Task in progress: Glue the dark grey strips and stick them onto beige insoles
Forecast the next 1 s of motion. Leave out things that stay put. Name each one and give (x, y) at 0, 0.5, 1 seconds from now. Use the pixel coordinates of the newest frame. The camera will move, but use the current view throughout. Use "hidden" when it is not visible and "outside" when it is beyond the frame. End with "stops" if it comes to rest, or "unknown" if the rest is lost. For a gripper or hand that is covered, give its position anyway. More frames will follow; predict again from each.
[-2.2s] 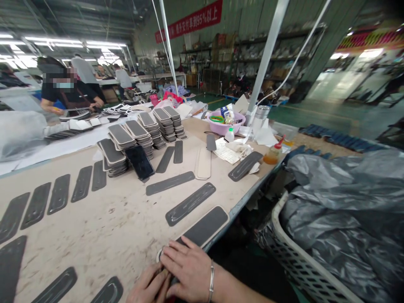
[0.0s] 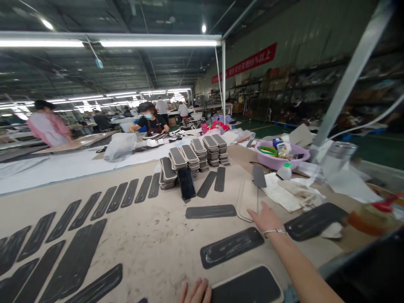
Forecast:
beige insole: (248, 199) (245, 221) (241, 260)

